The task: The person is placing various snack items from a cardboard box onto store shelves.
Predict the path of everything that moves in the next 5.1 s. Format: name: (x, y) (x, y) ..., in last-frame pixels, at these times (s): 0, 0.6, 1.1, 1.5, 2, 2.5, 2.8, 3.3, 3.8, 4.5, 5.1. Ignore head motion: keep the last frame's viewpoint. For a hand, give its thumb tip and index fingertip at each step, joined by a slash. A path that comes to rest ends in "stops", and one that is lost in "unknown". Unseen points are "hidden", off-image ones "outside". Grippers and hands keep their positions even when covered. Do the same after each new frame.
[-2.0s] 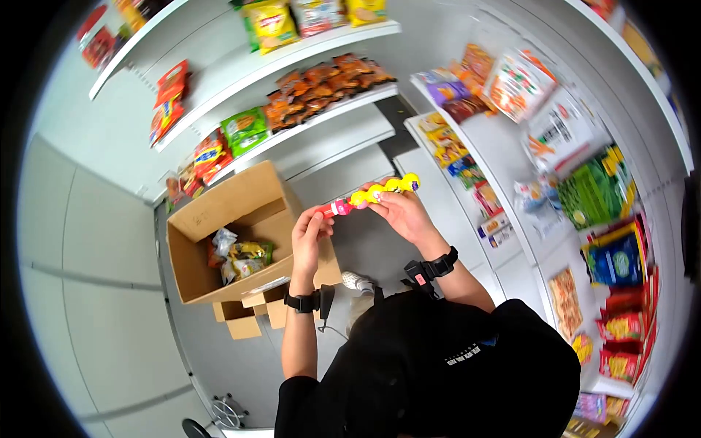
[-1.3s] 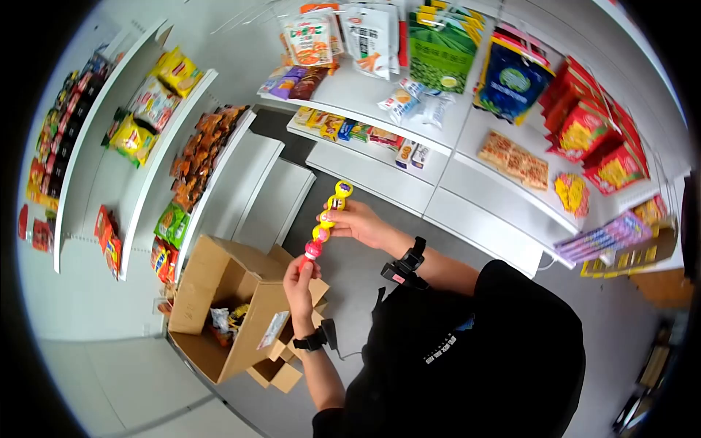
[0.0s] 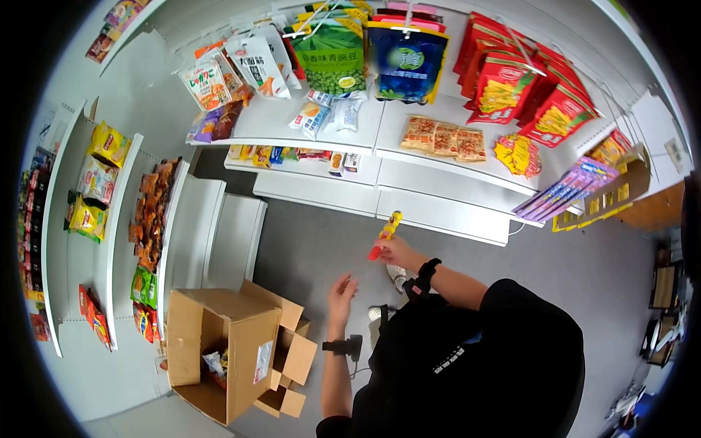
yellow ball candy stick with red cap: (387, 234) (380, 183) (354, 166) (354, 166) (354, 166) (354, 166) (354, 166) hidden hidden hidden hidden
left hand: (353, 282)/(350, 275) (343, 300)/(343, 300) (338, 302)/(340, 302) (323, 309)/(325, 309) (299, 324)/(303, 321) (257, 342)/(262, 339) (246, 353)/(251, 350) (224, 357)/(227, 354) (217, 357)/(219, 353) (210, 380)/(211, 376) (216, 384)/(217, 378)
right hand: (377, 245)/(380, 242) (374, 192)/(378, 190) (364, 178)/(371, 178) (379, 195)/(383, 197) (379, 196)/(380, 201) (359, 199)/(360, 204) (331, 209)/(333, 216) (264, 201)/(269, 208) (211, 228)/(219, 232) (168, 285)/(174, 289) (194, 316)/(204, 309)

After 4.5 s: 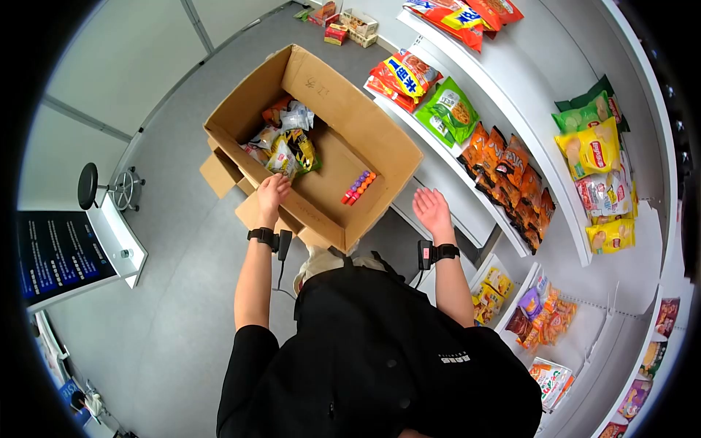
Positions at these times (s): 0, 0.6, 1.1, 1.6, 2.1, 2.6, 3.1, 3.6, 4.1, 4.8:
purple ball candy stick with red cap: (355, 186) (355, 186) (355, 186) (353, 186) (353, 185) (337, 173) (343, 159) (373, 162) (402, 192) (461, 318)
left hand: (276, 173)/(283, 174) (268, 172)/(276, 173) (266, 167)/(273, 169) (264, 175)/(272, 177) (260, 174)/(271, 177) (264, 168)/(273, 169) (269, 173)/(276, 173) (274, 177)/(280, 177) (311, 193)/(315, 194) (432, 346)/(435, 338)
right hand: (435, 189)/(425, 188) (374, 168)/(375, 178) (354, 166)/(353, 175) (348, 177)/(350, 185) (347, 178)/(348, 183) (334, 166)/(333, 169) (341, 153)/(341, 154) (378, 168)/(380, 160) (411, 208)/(413, 198) (462, 338)/(467, 327)

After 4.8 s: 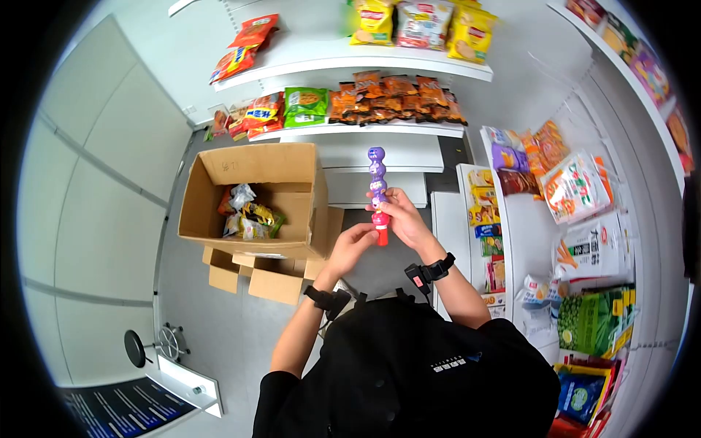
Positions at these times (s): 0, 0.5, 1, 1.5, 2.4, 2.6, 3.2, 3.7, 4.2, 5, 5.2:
purple ball candy stick with red cap: (379, 195) (425, 236) (405, 307) (444, 362) (486, 335) (490, 326) stops
left hand: (375, 234)/(379, 230) (408, 274)/(410, 273) (377, 327)/(383, 327) (407, 371)/(412, 367) (385, 346)/(385, 346) (388, 348)/(389, 349) (386, 348)/(386, 348) (383, 347)/(382, 348) (366, 340)/(367, 340) (267, 324)/(272, 322) (260, 322)/(265, 321)
right hand: (384, 204)/(382, 193) (429, 247)/(425, 235) (390, 328)/(379, 323) (418, 369)/(413, 362) (477, 333)/(476, 334) (479, 326)/(477, 328) (481, 323)/(479, 328) (482, 325)/(478, 329) (476, 342)/(472, 344) (455, 333)/(451, 330) (450, 323)/(447, 321)

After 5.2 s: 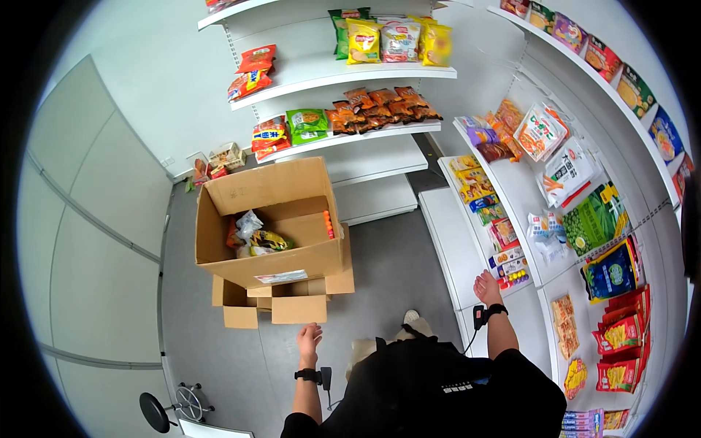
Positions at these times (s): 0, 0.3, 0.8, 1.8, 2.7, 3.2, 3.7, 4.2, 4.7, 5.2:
orange ball candy stick with red cap: (329, 224) (329, 224) (329, 224) (329, 224) (329, 224) (329, 224) (329, 224) (329, 224) (324, 228) (316, 236)
left hand: (313, 325)/(316, 324) (315, 309)/(318, 309) (333, 265)/(336, 265) (278, 246)/(282, 247) (250, 247)/(253, 247) (248, 248)/(253, 249) (252, 248)/(256, 251) (253, 256)/(258, 256) stops
right hand: (486, 270)/(481, 273) (478, 249)/(472, 253) (463, 212)/(459, 217) (367, 166)/(365, 172) (300, 177)/(301, 184) (301, 197)/(305, 205) (306, 212)/(313, 216) (319, 221)/(327, 223) (317, 226)/(323, 229) (308, 233)/(314, 236)

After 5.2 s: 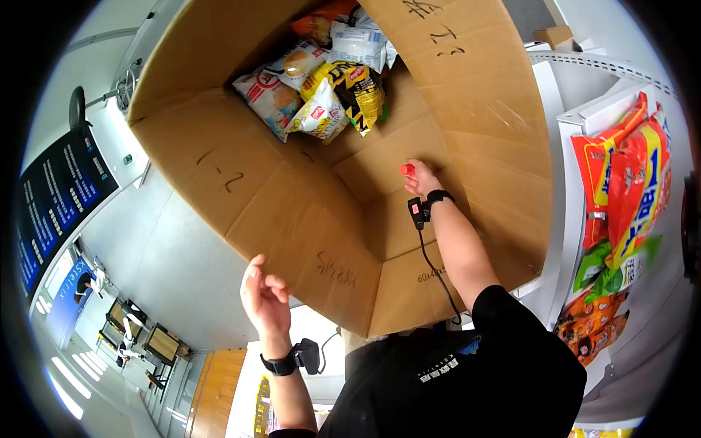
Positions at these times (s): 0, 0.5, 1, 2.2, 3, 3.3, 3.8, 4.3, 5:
orange ball candy stick with red cap: (409, 170) (402, 187) (409, 412) outside outside outside outside (321, 419) (356, 406)
left hand: (248, 271)/(261, 257) (253, 275)/(267, 260) (266, 284)/(285, 271) outside outside/(360, 433) (315, 424)/(317, 416) (302, 412)/(307, 401) (305, 409)/(310, 400) (290, 394)/(292, 386)
right hand: (407, 158)/(407, 166) (405, 176)/(399, 181) (432, 358)/(420, 348) outside outside/(366, 435) (327, 433)/(328, 426) (308, 417)/(304, 413) (328, 385)/(327, 381) (366, 375)/(364, 371)

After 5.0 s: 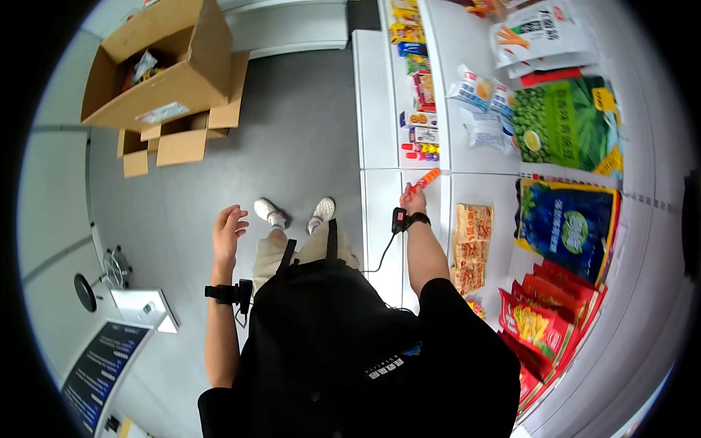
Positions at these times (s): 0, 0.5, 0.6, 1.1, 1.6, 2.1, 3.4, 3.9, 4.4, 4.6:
orange ball candy stick with red cap: (423, 183) (418, 160) (421, 168) (421, 175) (421, 175) (421, 175) hidden hidden hidden hidden
left hand: (235, 210)/(240, 207) (233, 217)/(238, 213) (233, 218)/(237, 214) (234, 216)/(237, 213) (239, 207)/(243, 205) (203, 194)/(210, 189) (137, 167)/(143, 165) (142, 95)/(147, 93) (139, 88)/(140, 89) (128, 87)/(133, 84)
right hand: (422, 184)/(413, 183) (421, 163)/(415, 160) (419, 165)/(414, 163) (419, 195)/(411, 201) (420, 188)/(410, 192) (423, 191)/(409, 191) (362, 84)/(350, 89) (364, 32)/(351, 38) (350, 12)/(338, 18) (332, 1)/(320, 8)

